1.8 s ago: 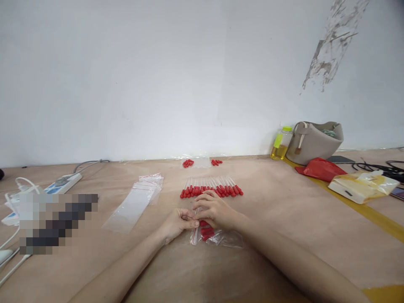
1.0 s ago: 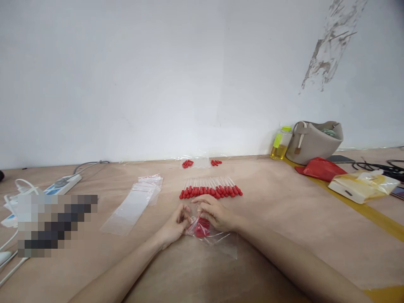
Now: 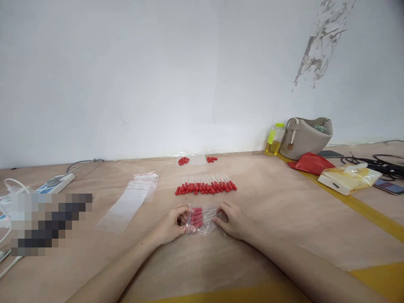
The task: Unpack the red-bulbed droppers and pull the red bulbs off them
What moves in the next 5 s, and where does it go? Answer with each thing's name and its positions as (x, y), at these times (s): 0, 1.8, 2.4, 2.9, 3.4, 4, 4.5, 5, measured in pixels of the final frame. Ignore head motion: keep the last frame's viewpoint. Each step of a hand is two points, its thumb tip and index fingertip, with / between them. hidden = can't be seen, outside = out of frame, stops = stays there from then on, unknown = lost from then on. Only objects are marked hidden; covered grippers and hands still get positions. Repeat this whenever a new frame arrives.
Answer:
bunch of red-bulbed droppers: (199, 222) hidden (159, 221) (171, 187) (178, 186) stops

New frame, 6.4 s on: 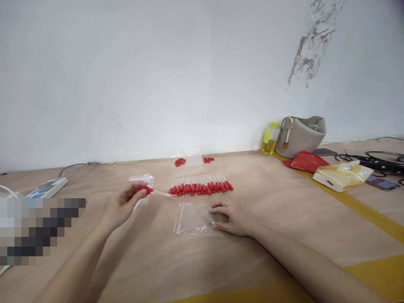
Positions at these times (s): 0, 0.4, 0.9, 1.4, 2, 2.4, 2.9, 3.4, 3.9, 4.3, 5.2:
clear zip bag: (199, 220) (198, 222) (198, 222) (199, 225) (197, 238) (142, 201) (124, 205) stops
pair of red-bulbed droppers: (151, 191) (171, 191) (172, 190) (172, 190) (172, 190) (172, 190) (172, 190) hidden hidden hidden hidden
red rubber bulb: hidden hidden hidden hidden hidden hidden hidden hidden (212, 182) (194, 211) (193, 214)
clear glass dropper tube: hidden hidden hidden hidden hidden hidden hidden hidden hidden (196, 197) (202, 213)
left hand: (149, 191)/(148, 186) (198, 181)/(203, 179) (205, 187)/(205, 185) (199, 204)/(204, 196) (192, 228)/(189, 218) (128, 197)/(125, 200) (115, 204)/(118, 199) (188, 218)/(191, 215) (192, 212)/(195, 213) (198, 213)/(199, 211) (195, 215)/(196, 215)
right hand: (215, 229)/(210, 213) (215, 229)/(210, 214) (215, 229)/(210, 214) (215, 225)/(207, 214) (215, 237)/(204, 214) (215, 231)/(208, 212) (216, 214)/(213, 208) (214, 192)/(207, 188) (212, 188)/(211, 186) (197, 226)/(199, 222) (204, 212)/(207, 217)

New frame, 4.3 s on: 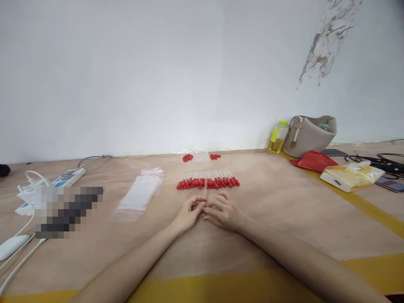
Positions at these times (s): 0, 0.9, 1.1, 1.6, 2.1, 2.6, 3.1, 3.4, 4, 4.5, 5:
red rubber bulb: (203, 201) (202, 204) (202, 207) (194, 202) (185, 193) (190, 198) stops
clear glass dropper tube: (206, 189) (210, 203) (210, 206) (214, 203) (217, 192) (215, 201) stops
red rubber bulb: hidden hidden hidden hidden hidden hidden hidden hidden (205, 181) (195, 184) (200, 205)
clear glass dropper tube: hidden hidden hidden hidden hidden hidden hidden hidden hidden (206, 176) (210, 205)
left hand: (207, 203)/(207, 202) (204, 206)/(204, 206) (203, 208)/(202, 210) (194, 204)/(194, 207) (184, 196)/(188, 191) (191, 202)/(192, 197) (191, 202)/(191, 196) (191, 201)/(190, 194) (213, 184)/(205, 182) (197, 187)/(196, 188) (197, 207)/(198, 204)
right hand: (206, 215)/(207, 211) (212, 204)/(214, 208) (212, 206)/(216, 211) (219, 202)/(223, 208) (220, 195)/(216, 196) (211, 207)/(211, 202) (210, 212)/(210, 201) (211, 212)/(211, 199) (214, 216)/(213, 199) (216, 205)/(218, 185) (213, 206)/(209, 203)

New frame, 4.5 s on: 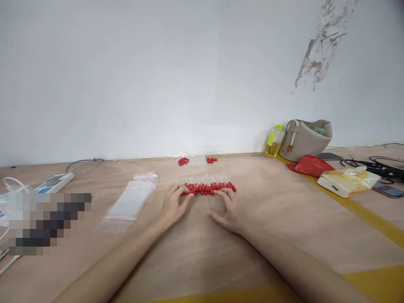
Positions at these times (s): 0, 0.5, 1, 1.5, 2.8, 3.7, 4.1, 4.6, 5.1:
red rubber bulb: (189, 191) (194, 214) (195, 220) (195, 223) (177, 205) stops
clear glass dropper tube: (201, 182) (205, 214) (204, 220) (204, 222) (211, 209) (212, 207) (212, 207) hidden hidden
red rubber bulb: hidden hidden hidden hidden hidden (188, 189) (188, 203) (195, 216) (195, 222)
clear glass dropper tube: hidden hidden hidden hidden hidden hidden (202, 197) (206, 215) (204, 221)
left hand: (192, 194)/(191, 195) (191, 216)/(193, 212) (196, 221)/(195, 222) (190, 223)/(191, 226) (178, 202)/(177, 199) (188, 186)/(190, 187) (186, 206)/(188, 205) (196, 219)/(199, 213) (194, 223)/(193, 224)
right hand: (212, 214)/(214, 192) (208, 215)/(204, 211) (207, 220)/(206, 221) (211, 221)/(210, 223) (206, 220)/(207, 208) (207, 221)/(207, 206) (210, 213)/(213, 189) (209, 215)/(206, 214) (208, 221)/(208, 225)

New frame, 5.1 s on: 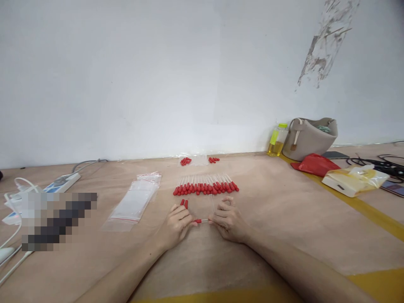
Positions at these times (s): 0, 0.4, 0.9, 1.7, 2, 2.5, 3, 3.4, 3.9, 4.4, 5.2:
red rubber bulb: (198, 221) (163, 196) (172, 199) (175, 203) stops
clear glass dropper tube: (206, 221) (219, 197) (218, 199) (211, 208) (208, 209) stops
red rubber bulb: hidden hidden hidden hidden hidden hidden (194, 187) (184, 173) (196, 208) (198, 219) (167, 198)
clear glass dropper tube: hidden hidden hidden hidden hidden hidden hidden hidden (206, 205) (207, 219) (216, 203)
left hand: (196, 223)/(196, 223) (168, 200)/(171, 200) (172, 202)/(171, 198) (176, 203)/(177, 201) (177, 204)/(177, 203) (187, 195)/(187, 190) (200, 186)/(198, 186) (181, 178)/(182, 174) (188, 213)/(192, 210) (196, 220)/(199, 220) (166, 199)/(169, 195)
right hand: (211, 221)/(211, 224) (222, 203)/(220, 207) (226, 202)/(223, 205) (210, 223)/(211, 203) (199, 223)/(203, 208) (201, 220)/(202, 200) (206, 220)/(208, 195) (206, 216)/(210, 192) (211, 210)/(206, 200) (211, 219)/(209, 221) (223, 204)/(219, 203)

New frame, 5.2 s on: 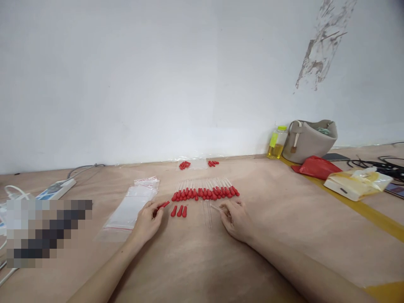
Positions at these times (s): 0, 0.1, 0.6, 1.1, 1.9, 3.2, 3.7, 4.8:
clear glass dropper tube: (217, 209) (216, 207) (211, 212) (207, 216) hidden hidden (206, 214) (206, 214)
red rubber bulb: hidden hidden hidden hidden hidden (196, 217) (198, 225) (165, 206)
clear glass dropper tube: hidden hidden hidden hidden hidden (208, 215) (206, 225) (216, 209)
left hand: (164, 206)/(167, 201) (167, 207)/(168, 203) (171, 208)/(169, 204) (171, 209)/(170, 205) (174, 206)/(174, 200) (193, 219)/(197, 214) (198, 227)/(199, 228) (169, 208)/(168, 204)
right hand: (223, 211)/(219, 209) (224, 211)/(221, 213) (210, 223)/(210, 212) (200, 238)/(198, 215) (195, 231)/(196, 218) (211, 221)/(207, 206) (210, 225)/(208, 225) (221, 211)/(217, 212)

